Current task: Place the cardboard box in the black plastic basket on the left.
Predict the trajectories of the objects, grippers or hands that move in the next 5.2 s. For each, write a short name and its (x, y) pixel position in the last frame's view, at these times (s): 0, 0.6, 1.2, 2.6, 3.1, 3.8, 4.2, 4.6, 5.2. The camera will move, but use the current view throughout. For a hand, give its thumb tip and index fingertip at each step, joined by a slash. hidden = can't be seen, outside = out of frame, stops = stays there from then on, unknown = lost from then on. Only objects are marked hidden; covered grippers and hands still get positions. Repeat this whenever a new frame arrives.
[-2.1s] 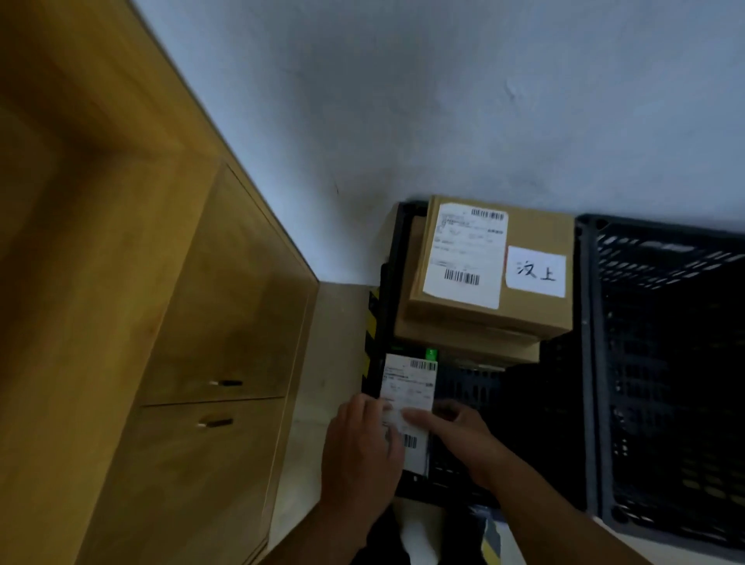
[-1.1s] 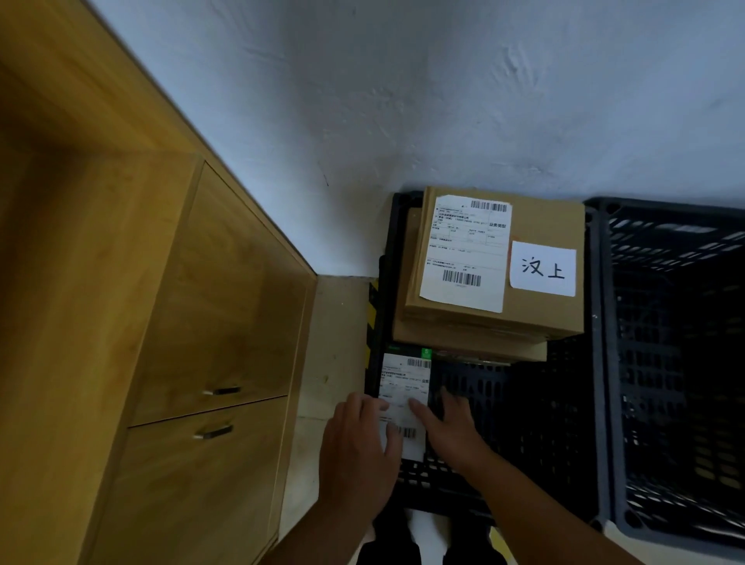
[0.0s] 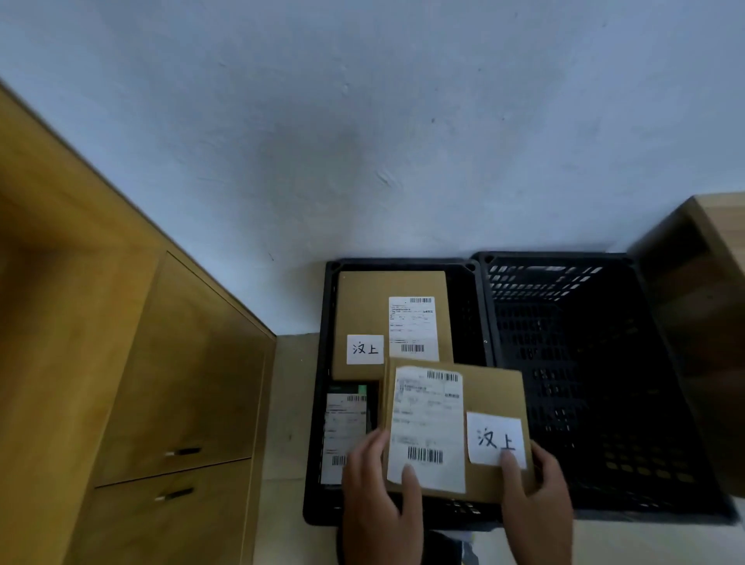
plain cardboard box labelled 汶上: (455, 428) (431, 439) (426, 433) (420, 438) (421, 433) (428, 436) stops
left hand: (410, 460)/(396, 429) (404, 471)/(376, 439) (427, 483)/(387, 446) (424, 475)/(402, 444) (422, 470)/(394, 434) (458, 489)/(441, 441) outside outside outside
right hand: (505, 449)/(523, 444) (473, 471)/(481, 448) (440, 441)/(476, 436) (430, 471)/(437, 423) (421, 474)/(415, 417) (491, 465)/(483, 414) outside outside outside

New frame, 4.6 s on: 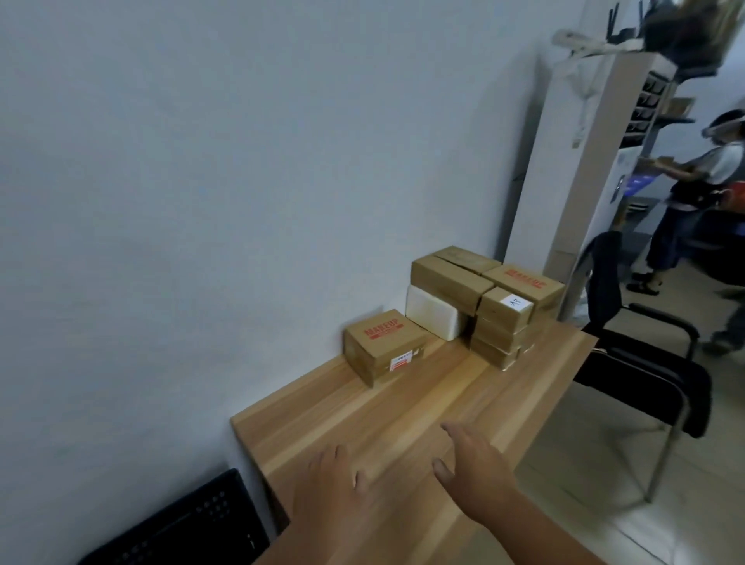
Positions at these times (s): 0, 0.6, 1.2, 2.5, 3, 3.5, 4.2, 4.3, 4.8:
MAKEUP cardboard box labelled 汶上: (384, 344) (384, 344) (385, 339) (385, 265) (393, 278) (389, 292) (376, 335) (373, 342) (327, 457)
left hand: (360, 463)/(353, 446) (385, 348)/(372, 344) (363, 339)/(351, 346) (377, 310)/(374, 301) (374, 284)/(377, 292) (363, 302)/(350, 299) (356, 351)/(349, 340) (353, 361)/(340, 353) (292, 503)/(275, 509)
right hand: (430, 452)/(440, 416) (429, 344)/(431, 330) (408, 326)/(416, 324) (427, 245)/(416, 246) (423, 268)/(416, 253) (413, 282)/(412, 280) (398, 320)/(393, 321) (394, 327)/(389, 328) (353, 427)/(346, 426)

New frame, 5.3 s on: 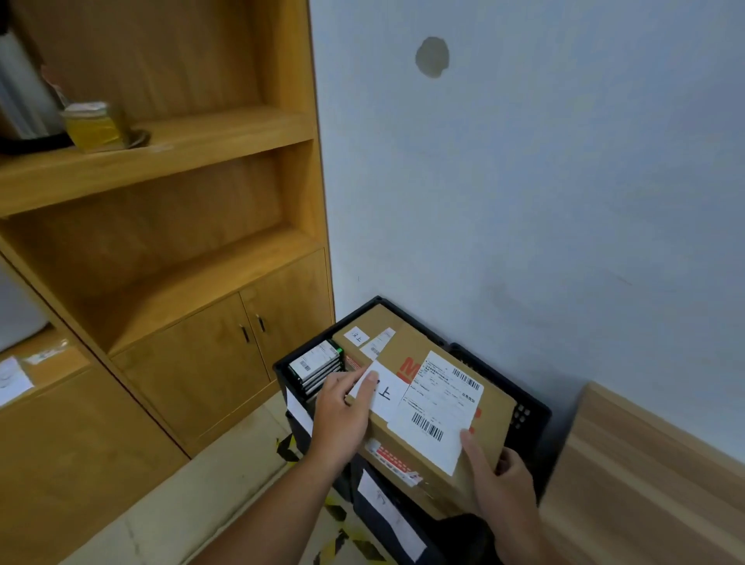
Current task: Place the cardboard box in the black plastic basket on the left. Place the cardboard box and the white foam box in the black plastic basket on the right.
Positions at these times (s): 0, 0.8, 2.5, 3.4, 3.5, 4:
MAKEUP cardboard box labelled 汶上: (433, 414) (343, 282) (332, 325) (330, 311) (330, 311) hidden
left hand: (371, 370)/(373, 367) (326, 303)/(330, 301) (319, 372)/(324, 356) unknown
right hand: (462, 430)/(477, 442) (379, 336)/(398, 352) (349, 396)/(371, 408) unknown

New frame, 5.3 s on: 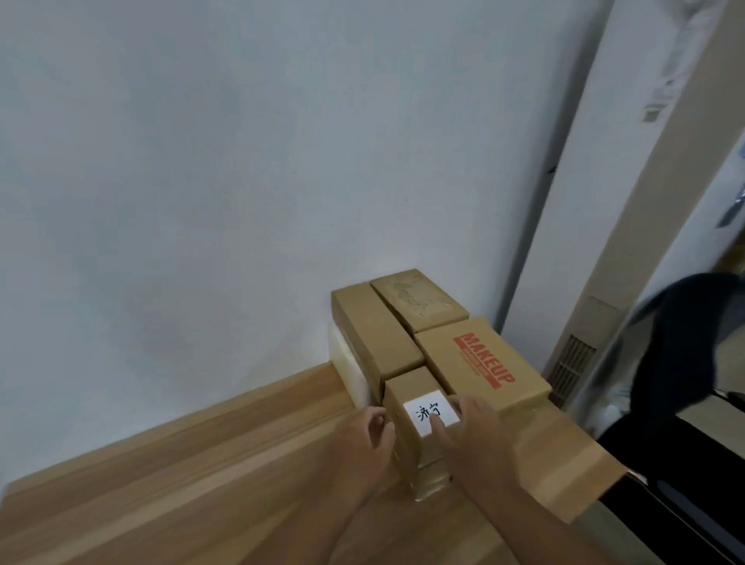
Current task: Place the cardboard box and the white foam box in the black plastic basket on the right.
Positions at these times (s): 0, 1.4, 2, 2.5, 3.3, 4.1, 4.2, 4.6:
small cardboard box labelled 济宁: (420, 408) (421, 400) (419, 397) (410, 396) (315, 449) outside outside outside
left hand: (393, 421)/(391, 409) (423, 418)/(416, 404) (412, 409)/(402, 394) (402, 412)/(379, 394) (287, 503)/(277, 483) outside outside outside
right hand: (431, 414)/(444, 404) (431, 411)/(438, 392) (429, 407)/(441, 381) (428, 409)/(438, 373) (326, 484)/(345, 426) outside/(129, 534) outside outside

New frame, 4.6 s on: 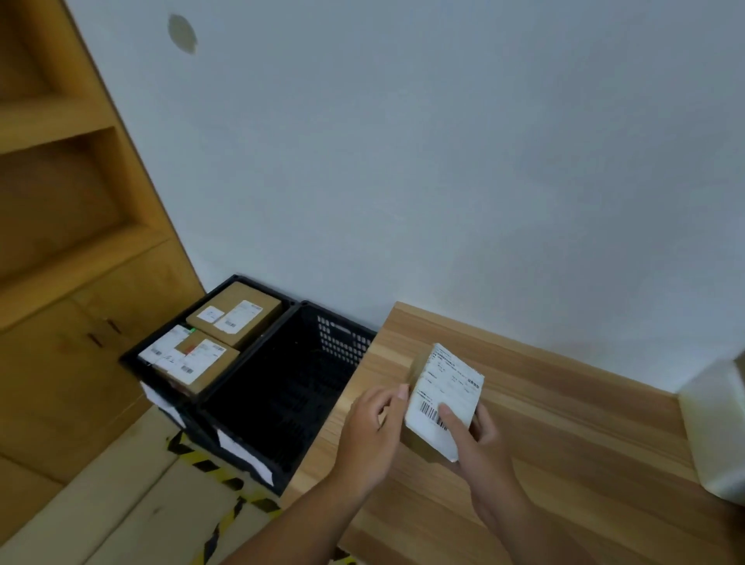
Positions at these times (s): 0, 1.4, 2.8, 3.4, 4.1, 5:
small cardboard box labelled 济宁: (442, 402) (265, 400) (259, 421) stops
left hand: (406, 390)/(419, 391) (263, 395)/(252, 390) (258, 378)/(262, 376) (495, 500)/(506, 480) outside outside
right hand: (442, 411)/(450, 395) (256, 407)/(265, 403) (277, 392)/(300, 388) (562, 562)/(611, 558) outside outside

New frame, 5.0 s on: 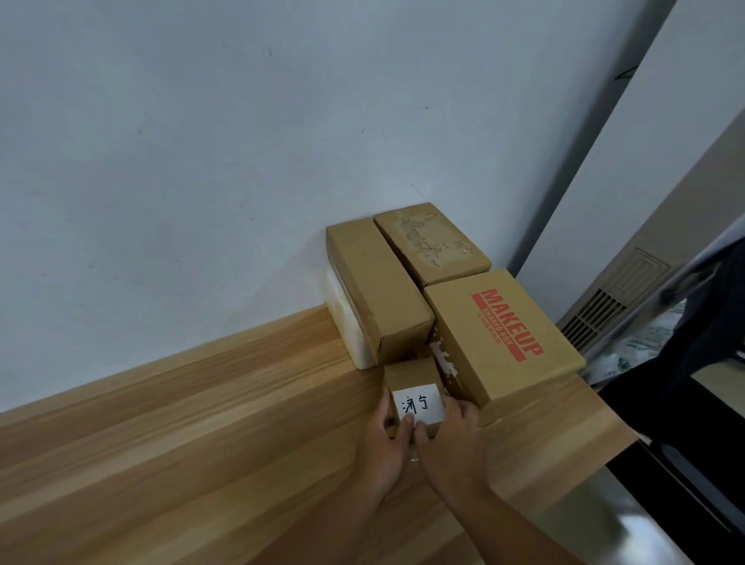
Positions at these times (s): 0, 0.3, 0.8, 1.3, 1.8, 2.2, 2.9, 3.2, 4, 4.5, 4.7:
small cardboard box labelled 济宁: (416, 397) (403, 406) (372, 388) (375, 364) (363, 392) (259, 492) outside outside outside outside outside
left hand: (409, 413)/(386, 382) (398, 417)/(386, 396) (394, 400)/(359, 392) (349, 382)/(367, 380) (345, 408)/(330, 381) (219, 531)/(221, 501) outside outside outside outside outside
right hand: (419, 416)/(447, 391) (422, 411)/(432, 400) (400, 398)/(388, 379) (408, 365)/(390, 369) (380, 394)/(374, 392) (271, 495)/(279, 493) outside outside outside outside outside

